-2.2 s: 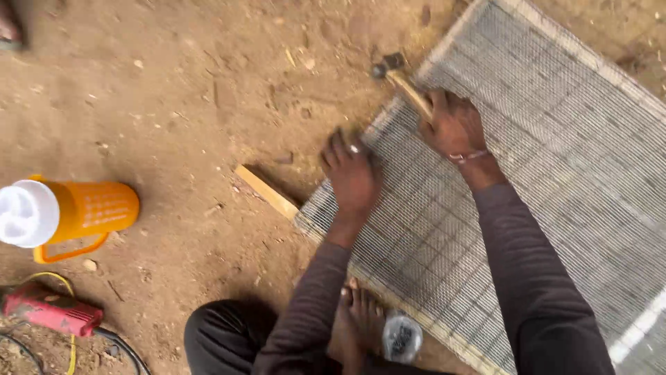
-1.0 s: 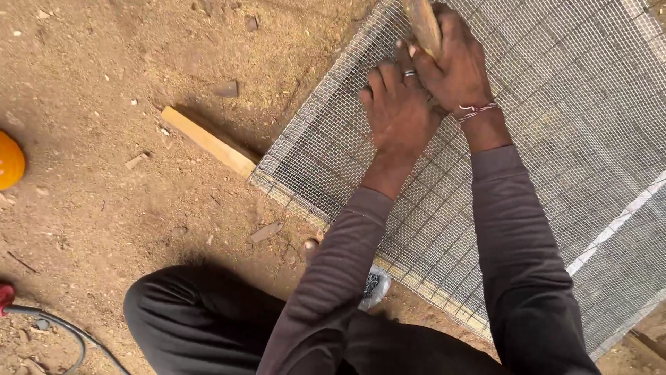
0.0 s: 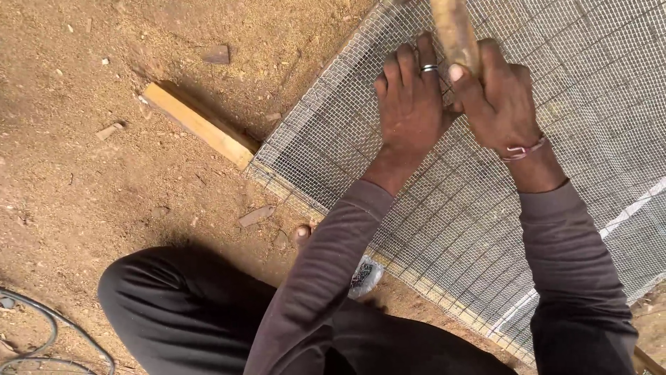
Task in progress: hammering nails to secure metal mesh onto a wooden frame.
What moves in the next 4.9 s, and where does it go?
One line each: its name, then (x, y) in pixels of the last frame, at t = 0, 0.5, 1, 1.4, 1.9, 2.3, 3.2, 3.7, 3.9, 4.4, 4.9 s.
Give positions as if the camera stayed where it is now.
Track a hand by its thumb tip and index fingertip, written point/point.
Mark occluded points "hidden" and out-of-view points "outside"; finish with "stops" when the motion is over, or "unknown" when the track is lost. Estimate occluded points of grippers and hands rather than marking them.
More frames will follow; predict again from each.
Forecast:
ball-peen hammer with wooden handle: (456, 36) (547, 19) (439, 46) (502, 36) (454, 52) (473, 60) (426, 44) (518, 33) (426, 48) outside (439, 44)
left hand: (458, 103)/(420, 33) (471, 99)/(418, 27) (460, 98)/(423, 38) (473, 105)/(420, 35) (434, 85)/(426, 41) (438, 82)/(425, 37) (448, 84)/(423, 44) (443, 76)/(429, 31) (447, 80)/(433, 41) (478, 97)/(428, 28) (459, 90)/(433, 33)
right hand: (457, 68)/(466, 67) (515, 42)/(498, 43) (464, 66)/(461, 61) (503, 59)/(486, 64) (439, 81)/(423, 64) (436, 81)/(413, 66) (408, 89)/(423, 68) (443, 90)/(448, 72) (427, 85)/(432, 72) (531, 19)/(508, 17) (444, 77)/(448, 68)

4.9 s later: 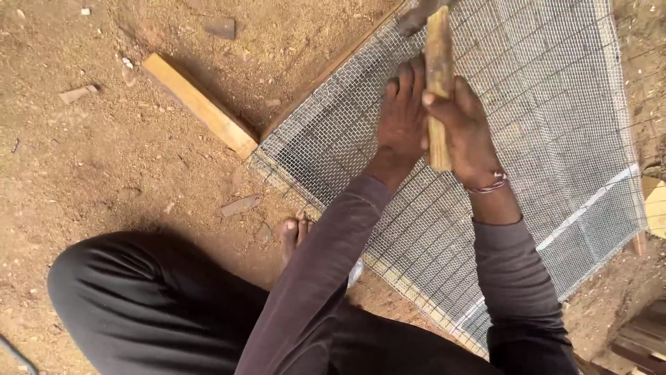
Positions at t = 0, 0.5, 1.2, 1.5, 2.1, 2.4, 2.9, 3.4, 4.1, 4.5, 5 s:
ball-peen hammer with wooden handle: (439, 65) (473, 63) (454, 62) (450, 62) (457, 97) (489, 162) (484, 355) (420, 354) hidden hidden hidden
small metal nails: hidden hidden hidden hidden hidden hidden hidden hidden hidden (375, 288) (342, 282)
left hand: (440, 110)/(424, 55) (432, 105)/(423, 60) (427, 102)/(416, 61) (430, 104)/(422, 55) (423, 109)/(416, 71) (438, 215)/(438, 178) (360, 282)/(361, 275) (381, 294)/(374, 271) (382, 275)/(381, 262) (381, 292)/(380, 283) (346, 286)/(350, 281)
right hand: (443, 94)/(443, 87) (452, 108)/(458, 95) (435, 104)/(440, 93) (436, 99)/(436, 86) (429, 139)/(430, 120) (443, 213)/(442, 186) (452, 369)/(446, 356) (408, 361)/(410, 351) (386, 357)/(390, 351) (448, 364)/(445, 348) (343, 329)/(337, 288)

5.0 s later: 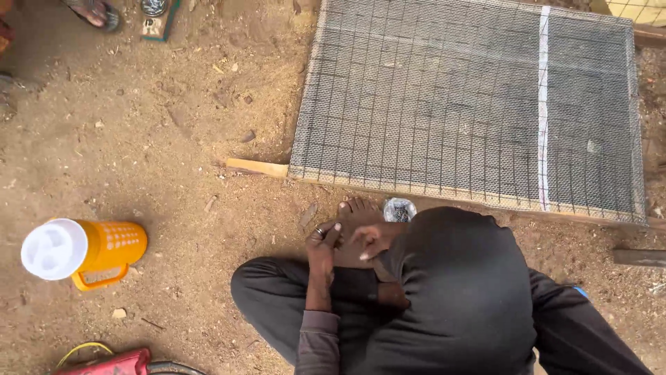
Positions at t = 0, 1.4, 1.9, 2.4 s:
small metal nails: (335, 226) (296, 92) hidden hidden
left hand: (339, 227)/(341, 223) (304, 94)/(297, 97) (306, 77)/(300, 79) (298, 92)/(293, 93)

